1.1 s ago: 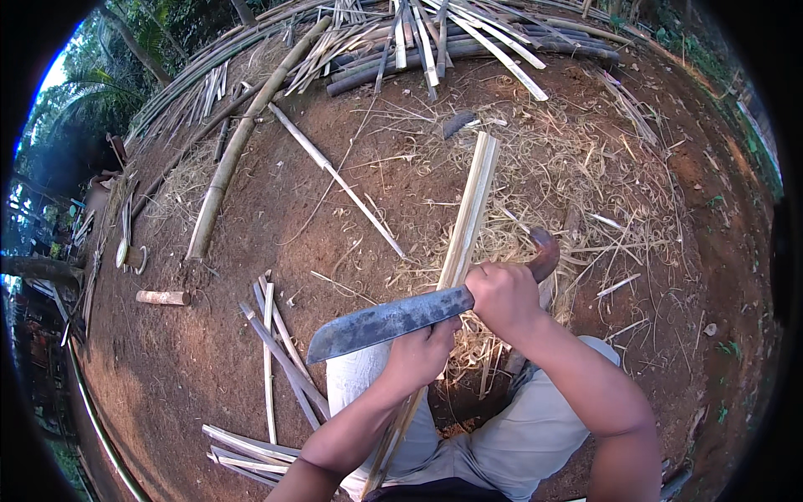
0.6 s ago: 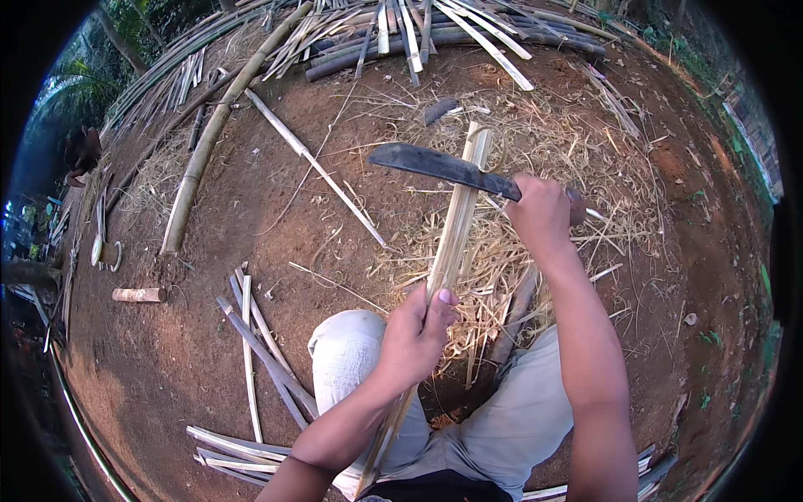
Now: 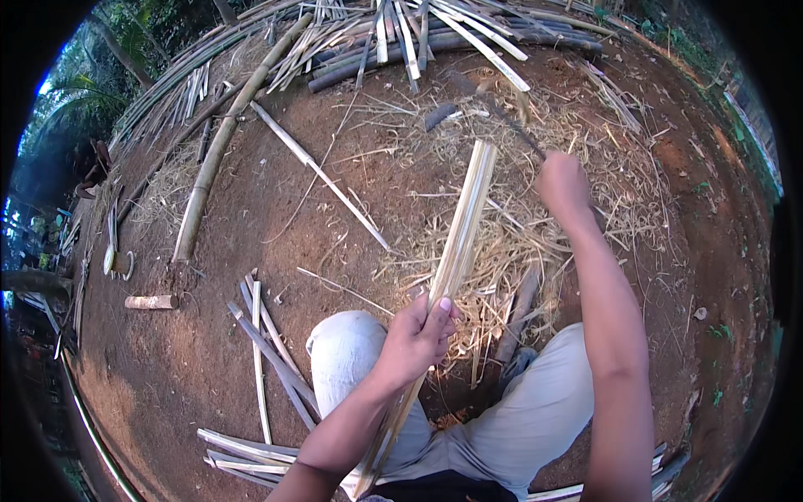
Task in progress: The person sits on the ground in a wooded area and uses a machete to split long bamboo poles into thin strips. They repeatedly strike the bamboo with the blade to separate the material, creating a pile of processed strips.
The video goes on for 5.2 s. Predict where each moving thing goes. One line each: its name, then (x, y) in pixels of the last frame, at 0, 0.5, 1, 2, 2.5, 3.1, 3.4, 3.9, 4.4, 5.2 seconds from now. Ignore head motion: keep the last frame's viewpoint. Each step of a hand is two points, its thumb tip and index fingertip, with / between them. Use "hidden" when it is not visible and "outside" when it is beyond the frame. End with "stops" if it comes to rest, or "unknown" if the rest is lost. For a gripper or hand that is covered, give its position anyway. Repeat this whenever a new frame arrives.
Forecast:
machete with curved wooden handle: (514, 128) (413, 310) (419, 277) (465, 188) (484, 196) (504, 175) (386, 333) (461, 192) (491, 195) (504, 198)
pale flat bamboo strip: (434, 307) (420, 319) (411, 318) (197, 125) (271, 217) (372, 268) (418, 225) (428, 251) (449, 292) (491, 232)
left hand: (447, 303)/(452, 317) (427, 309)/(435, 320) (424, 305)/(430, 319) (196, 103)/(229, 104) (176, 295)/(129, 325) (335, 363)/(329, 391) (409, 342)/(421, 355) (450, 358)/(455, 371) (444, 353)/(457, 367) (292, 479)/(296, 480)
right hand: (524, 220)/(525, 225) (459, 296)/(461, 296) (464, 234)/(463, 234) (427, 229)/(433, 221) (448, 235)/(460, 233) (478, 213)/(487, 217) (436, 316)/(443, 315) (484, 208)/(489, 220) (469, 241)/(471, 238) (481, 203)/(485, 213)

